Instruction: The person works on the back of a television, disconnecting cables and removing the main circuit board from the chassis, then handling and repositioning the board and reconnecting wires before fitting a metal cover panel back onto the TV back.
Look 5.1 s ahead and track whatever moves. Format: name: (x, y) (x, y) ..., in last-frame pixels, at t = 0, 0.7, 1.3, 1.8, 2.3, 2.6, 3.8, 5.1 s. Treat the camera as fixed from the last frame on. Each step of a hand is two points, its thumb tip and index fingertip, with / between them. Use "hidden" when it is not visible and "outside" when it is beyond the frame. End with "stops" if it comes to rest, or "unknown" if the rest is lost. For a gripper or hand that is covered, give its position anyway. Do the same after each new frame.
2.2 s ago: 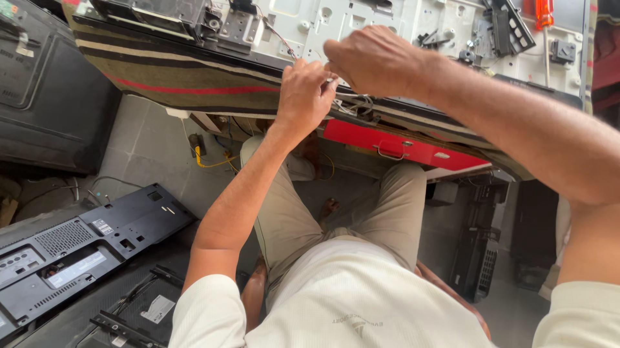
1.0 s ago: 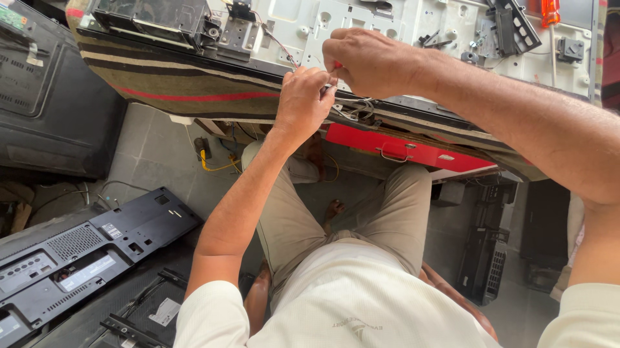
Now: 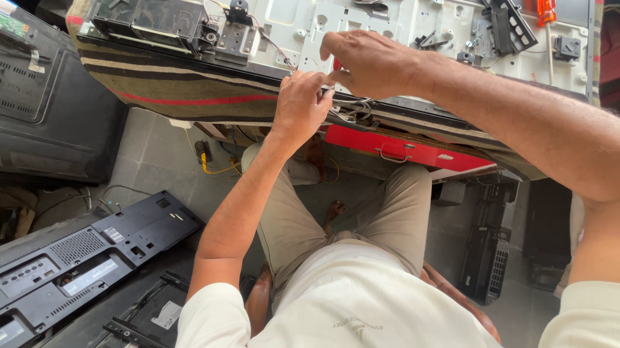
small red-handled screwdriver: (337, 66) (339, 80) (342, 71) (341, 67) (343, 70) (355, 68) (395, 41) hidden
metal cover plate: (349, 24) (349, 24) (349, 24) (349, 24) (349, 24) (349, 24) (350, 45) outside
left hand: (331, 95)/(331, 87) (334, 95)/(331, 94) (337, 91)/(333, 90) (337, 88)/(333, 87) (337, 90)/(332, 89) (339, 91)/(334, 93) (304, 40)/(298, 43) outside
right hand: (321, 75)/(322, 52) (343, 73)/(356, 69) (334, 72)/(340, 53) (343, 63)/(333, 48) (341, 64)/(338, 57) (352, 67)/(345, 56) (387, 12)/(393, 19) outside

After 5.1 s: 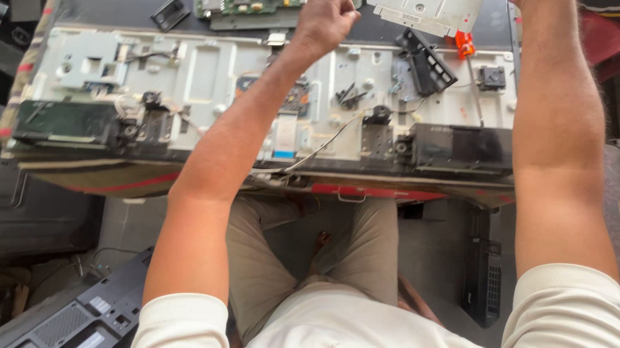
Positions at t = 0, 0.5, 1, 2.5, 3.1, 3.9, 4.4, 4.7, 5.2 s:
small red-handled screwdriver: hidden hidden hidden hidden hidden hidden (298, 101) (297, 109) (295, 123)
metal cover plate: (426, 13) (414, 14) (403, 16) stops
white ribbon cable with blue ends: hidden hidden (242, 124) (242, 124) (242, 124) (242, 124) (242, 124) (242, 124) (255, 137)
left hand: (368, 7)/(357, 8) (375, 22)/(368, 24) (284, 24)/(273, 29) (280, 149)/(279, 124) (292, 159)/(289, 129) (264, 123)/(250, 109) (263, 109)/(257, 108) (260, 102)/(257, 106) (251, 136)/(253, 129)

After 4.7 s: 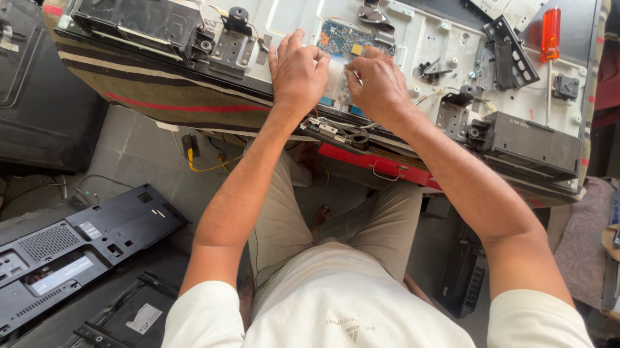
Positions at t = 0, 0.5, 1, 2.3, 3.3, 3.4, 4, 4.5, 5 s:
small red-handled screwdriver: (369, 77) (366, 90) hidden hidden hidden hidden hidden hidden (399, 56)
white ribbon cable with blue ends: (332, 80) (334, 94) (331, 98) (327, 78) (328, 72) stops
white ribbon cable with blue ends: (355, 108) (355, 108) (355, 108) (355, 108) (355, 108) (355, 108) (355, 108) (371, 91) (365, 90)
left hand: (328, 60)/(322, 63) (318, 93)/(323, 86) (315, 100)/(329, 92) (338, 84)/(331, 74) (359, 97)/(347, 100) (359, 96)/(346, 100) (358, 94)/(348, 98) (361, 90)/(348, 97) (313, 40)/(320, 4)
right hand: (348, 74)/(350, 72) (350, 87)/(345, 84) (354, 112)/(348, 105) (386, 84)/(388, 81) (383, 81)/(389, 76) (382, 78)/(387, 75) (382, 77)/(384, 69) (385, 79)/(386, 63) (375, 66)/(394, 34)

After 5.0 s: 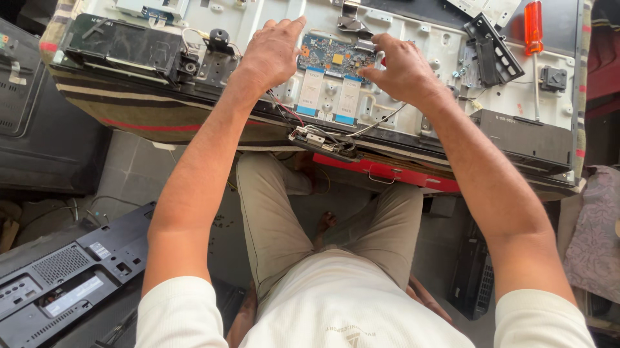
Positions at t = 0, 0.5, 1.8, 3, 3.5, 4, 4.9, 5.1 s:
small red-handled screwdriver: (384, 61) hidden (304, 174) hidden hidden (408, 88) stops
blue circuit board with attached grey flat cable: (336, 56) (335, 58) (212, 149) outside outside (178, 230) (187, 244) (179, 251)
left hand: (298, 52)/(302, 18) (303, 51)/(308, 12) (131, 185)/(193, 101) outside outside (102, 279)/(140, 186) (107, 292)/(160, 203) (94, 300)/(158, 209)
right hand: (361, 72)/(377, 39) (362, 39)/(364, 38) (292, 116)/(292, 121) (390, 63)/(392, 69) (396, 65)/(395, 62) (218, 165)/(206, 139) (216, 182)/(217, 188) (215, 188)/(214, 191)

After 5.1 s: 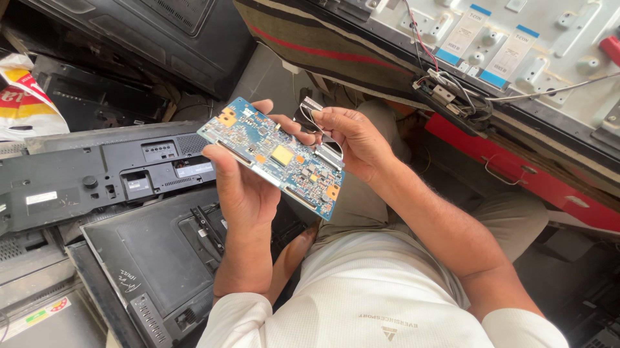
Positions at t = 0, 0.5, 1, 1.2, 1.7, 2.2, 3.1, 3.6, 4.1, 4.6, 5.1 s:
blue circuit board with attached grey flat cable: (274, 155) (266, 158) (265, 157) (264, 158) (265, 156) (269, 157) (297, 116) (325, 111) (354, 111) (367, 122) (411, 96)
left hand: (206, 157)/(270, 110) (197, 161)/(262, 115) (196, 158)/(262, 113) (197, 159)/(262, 114) (197, 157)/(262, 113) (203, 158)/(266, 113) (255, 72)/(314, 76) (293, 67)/(340, 79) (355, 127)/(361, 110) (368, 138)/(373, 120) (407, 117)/(416, 97)
right hand: (320, 115)/(318, 119) (317, 118)/(318, 121) (318, 117)/(317, 120) (318, 115)/(318, 120) (322, 111)/(322, 119) (322, 113)/(322, 117) (339, 174)/(340, 122) (346, 170)/(350, 134) (364, 174)/(372, 141) (375, 185)/(385, 152) (414, 170)/(435, 133)

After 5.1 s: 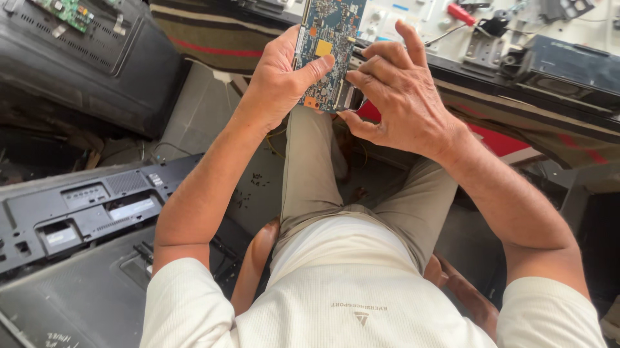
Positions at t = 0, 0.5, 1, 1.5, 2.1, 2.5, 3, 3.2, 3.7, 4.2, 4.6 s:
blue circuit board with attached grey flat cable: (327, 46) (350, 34) (361, 41) (367, 49) (371, 58) (371, 64) (311, 34) (316, 56) (356, 60) (376, 55) (381, 56)
left hand: (329, 60)/(331, 45) (357, 52)/(359, 30) (368, 56)/(373, 36) (373, 61)/(377, 43) (376, 71)/(379, 56) (373, 77)/(377, 64) (325, 46)/(316, 30) (329, 64)/(317, 49) (350, 35)/(349, 27) (375, 38)/(379, 15) (381, 42)/(385, 18)
right hand: (346, 114)/(353, 77) (362, 103)/(371, 68) (375, 106)/(384, 71) (371, 119)/(389, 78) (377, 123)/(388, 92) (375, 128)/(384, 99) (414, 84)/(426, 59) (367, 87)/(366, 76) (394, 35)/(408, 20) (414, 31)/(416, 19) (415, 38)/(417, 23)

